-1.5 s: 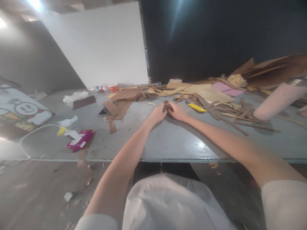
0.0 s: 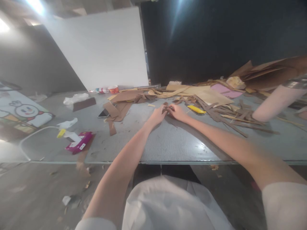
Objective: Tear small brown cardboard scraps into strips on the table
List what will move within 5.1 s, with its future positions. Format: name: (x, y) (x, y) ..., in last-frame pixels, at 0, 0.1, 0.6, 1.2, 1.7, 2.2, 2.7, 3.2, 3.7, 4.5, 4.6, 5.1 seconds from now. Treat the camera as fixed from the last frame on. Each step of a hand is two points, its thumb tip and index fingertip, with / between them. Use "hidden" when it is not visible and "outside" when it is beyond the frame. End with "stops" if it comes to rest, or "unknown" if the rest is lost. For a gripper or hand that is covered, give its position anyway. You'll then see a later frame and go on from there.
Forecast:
left hand: (166, 112)/(167, 108) (166, 112)/(168, 108) (167, 112)/(168, 108) (165, 110)/(166, 107) (153, 113)/(154, 110) (154, 114)/(155, 110) (154, 114)/(155, 110) (156, 114)/(158, 111) (157, 114)/(159, 111) (163, 106)/(162, 103) (162, 107)/(161, 103) (161, 104)/(161, 106)
right hand: (166, 108)/(168, 111) (166, 107)/(169, 111) (166, 106)/(169, 111) (165, 107)/(168, 111) (166, 111)/(165, 111) (164, 113)/(163, 109) (165, 112)/(163, 109) (168, 111)/(166, 110) (168, 111)/(165, 110) (166, 109)/(163, 102) (166, 109)/(161, 107) (163, 110)/(162, 110)

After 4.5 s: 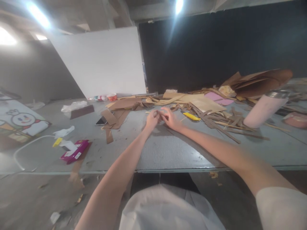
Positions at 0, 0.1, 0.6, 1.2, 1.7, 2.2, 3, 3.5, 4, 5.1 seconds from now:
creased brown cardboard scrap: hidden (155, 114) (153, 115) (154, 116) (150, 118) (147, 121) stops
left hand: (160, 114)/(159, 110) (159, 114)/(158, 111) (158, 112)/(158, 113) (159, 114)/(159, 116) (161, 115)/(161, 116) (163, 116)/(162, 116) (161, 117)/(163, 118) (164, 118)/(163, 120) stops
right hand: (162, 117)/(160, 110) (163, 117)/(158, 115) (160, 117)/(159, 117) (161, 119)/(158, 120) (162, 115)/(164, 118) (163, 114)/(164, 114) (163, 115)/(164, 116) stops

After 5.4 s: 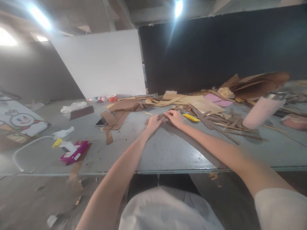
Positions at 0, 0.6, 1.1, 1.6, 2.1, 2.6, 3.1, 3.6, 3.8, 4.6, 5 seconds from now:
left hand: (165, 118)/(163, 119) (164, 115)/(162, 119) (162, 115)/(162, 119) (163, 115)/(162, 119) (161, 117)/(159, 119) (161, 115)/(159, 119) (161, 117)/(159, 121) (161, 123)/(165, 118) (164, 125)/(169, 120) (161, 127)/(166, 121) (162, 127)/(166, 121)
right hand: (164, 112)/(167, 118) (164, 112)/(167, 118) (162, 115)/(165, 118) (162, 115)/(165, 119) (161, 116)/(165, 121) (162, 114)/(165, 121) (163, 115)/(167, 121) (167, 119)/(168, 122) stops

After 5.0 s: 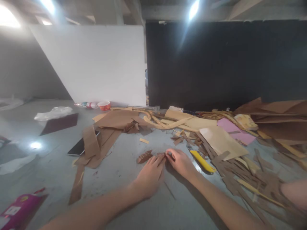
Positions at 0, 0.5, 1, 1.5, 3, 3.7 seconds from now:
left hand: (161, 170)/(168, 159) (162, 168)/(168, 159) (162, 165)/(169, 158) (161, 167)/(169, 160) (159, 164)/(166, 157) (157, 163)/(163, 155)

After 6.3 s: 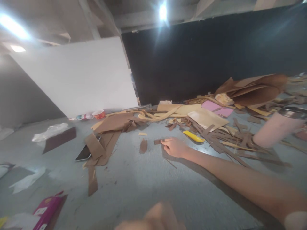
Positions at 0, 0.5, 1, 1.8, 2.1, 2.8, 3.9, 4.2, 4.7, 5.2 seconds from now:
right hand: (165, 146)/(160, 144) (166, 146)/(160, 143) (165, 146)/(161, 145) (165, 146)/(162, 146) (166, 146)/(164, 148) (166, 147)/(163, 151) (162, 147)/(166, 153) (162, 148)/(167, 153) (163, 145)/(167, 150) (165, 143)/(164, 145)

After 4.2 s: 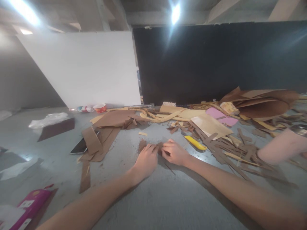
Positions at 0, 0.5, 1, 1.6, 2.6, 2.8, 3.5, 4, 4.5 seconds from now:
right hand: (161, 151)/(166, 157) (163, 148)/(166, 154) (164, 146)/(163, 148) (164, 145)/(162, 148) (163, 146)/(164, 149) (163, 145)/(165, 148) (162, 145)/(165, 147) (162, 145)/(165, 152) (163, 144)/(169, 153)

